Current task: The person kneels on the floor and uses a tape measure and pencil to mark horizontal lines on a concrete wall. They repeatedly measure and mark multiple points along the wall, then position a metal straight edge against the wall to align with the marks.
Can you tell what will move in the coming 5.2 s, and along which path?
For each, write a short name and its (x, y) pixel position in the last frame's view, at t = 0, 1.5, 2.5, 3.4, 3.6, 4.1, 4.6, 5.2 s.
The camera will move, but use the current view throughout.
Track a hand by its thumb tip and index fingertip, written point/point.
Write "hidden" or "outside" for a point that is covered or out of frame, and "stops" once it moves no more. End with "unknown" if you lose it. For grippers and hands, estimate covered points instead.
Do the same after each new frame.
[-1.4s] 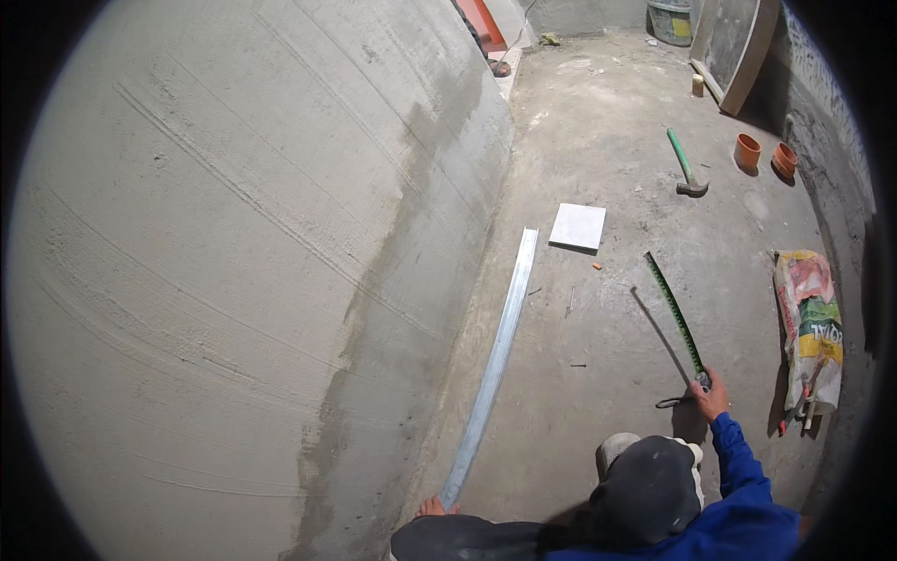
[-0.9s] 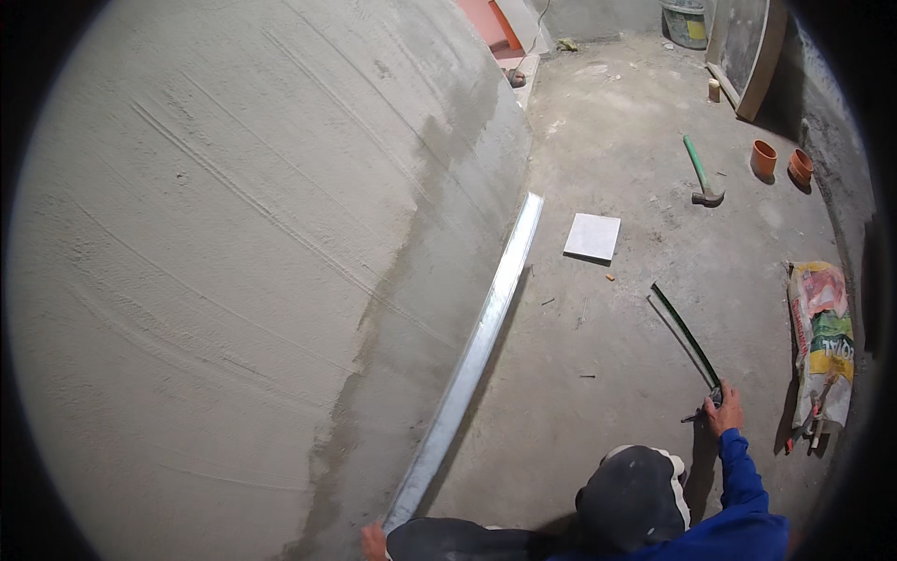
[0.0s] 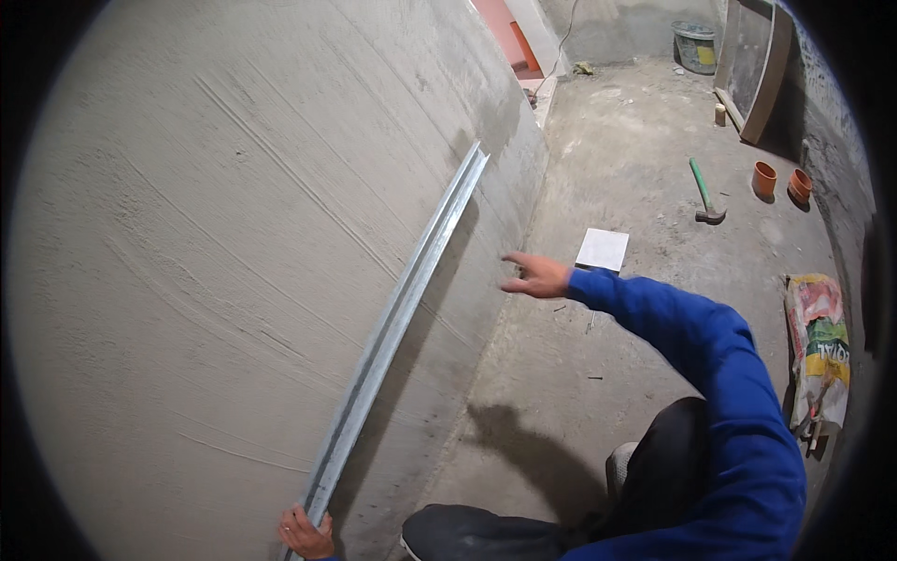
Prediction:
long metal straight edge: (362, 388) (345, 410) (335, 441) (351, 439) (354, 439) (369, 432) (368, 438) (342, 444)
pencil: hidden (435, 304) (459, 259) (466, 247) (471, 246) (480, 235) (484, 233) (471, 246)
left hand: (324, 513)/(293, 507) (313, 513)/(290, 504) (327, 491)/(299, 483) (344, 478)/(320, 473) (349, 478)/(326, 473) (371, 464)/(340, 454) (363, 477)/(338, 466) (339, 488)/(313, 478)
right hand: (508, 286)/(512, 259) (400, 251)/(427, 251) (446, 240)/(429, 214) (442, 209)/(440, 209) (443, 211)/(443, 210) (455, 202)/(458, 203) (458, 200)/(461, 203) (454, 228)/(445, 208)

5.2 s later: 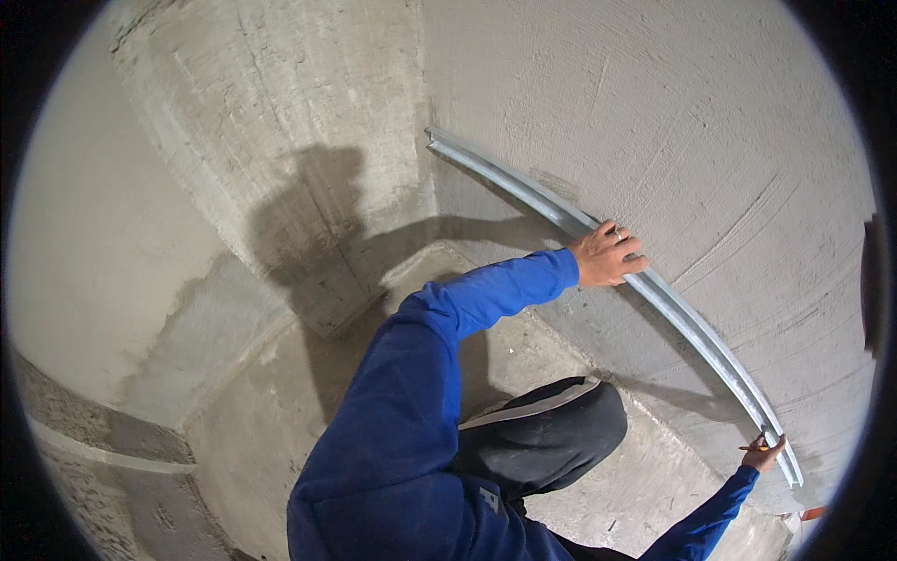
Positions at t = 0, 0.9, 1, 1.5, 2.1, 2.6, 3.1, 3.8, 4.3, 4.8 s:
long metal straight edge: (645, 280) (687, 334) (686, 329) (713, 338) (716, 333) (716, 334) (717, 335) (712, 339) (707, 332) (705, 331)
pencil: (748, 447) (723, 433) (721, 431) (731, 419) stops
left hand: (618, 281)/(642, 263) (581, 253)/(604, 234) (581, 248)/(602, 229) (583, 238)/(601, 216) (583, 234)/(601, 213) (581, 233)/(598, 211) (583, 236)/(600, 212) (584, 244)/(593, 207) (586, 245)/(598, 215) (579, 240)/(592, 210)
right hand: (767, 439)/(782, 434) (765, 419)/(756, 428) (765, 416)/(753, 432) (774, 405)/(763, 422) (779, 399)/(767, 416) stops

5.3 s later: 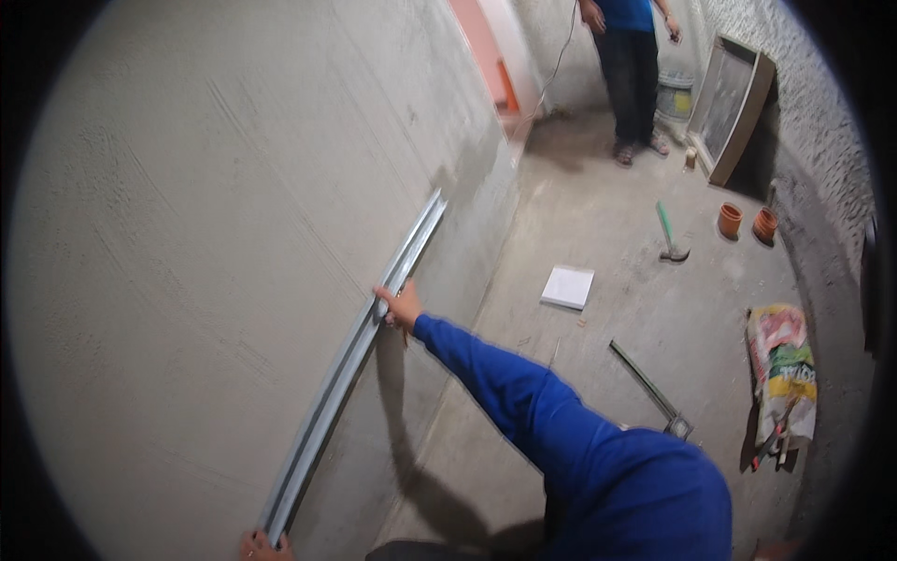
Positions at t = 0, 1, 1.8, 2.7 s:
long metal straight edge: (321, 418) (319, 404) (319, 412) (301, 464)
pencil: (405, 337) (406, 355) (393, 355) (423, 311)
left hand: (284, 542)/(251, 529) (271, 533)/(249, 526) (274, 536)/(248, 525) outside
right hand: (372, 287)/(393, 286) (392, 294)/(408, 298) (364, 297)/(383, 303) (412, 287)/(394, 261)

